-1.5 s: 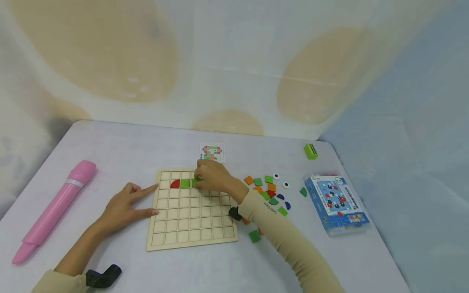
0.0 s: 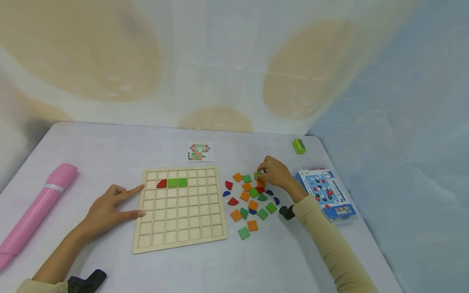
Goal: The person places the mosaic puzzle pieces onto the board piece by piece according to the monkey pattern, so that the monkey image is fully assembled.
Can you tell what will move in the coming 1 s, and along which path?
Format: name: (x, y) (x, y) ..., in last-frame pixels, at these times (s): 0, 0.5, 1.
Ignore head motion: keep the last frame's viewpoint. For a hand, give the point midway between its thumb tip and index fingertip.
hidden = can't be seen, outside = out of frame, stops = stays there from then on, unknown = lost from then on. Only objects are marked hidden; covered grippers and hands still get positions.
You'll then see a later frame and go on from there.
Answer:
light green square piece: (258, 176) (257, 174) (223, 171)
right hand: (257, 176) (257, 177) (225, 174)

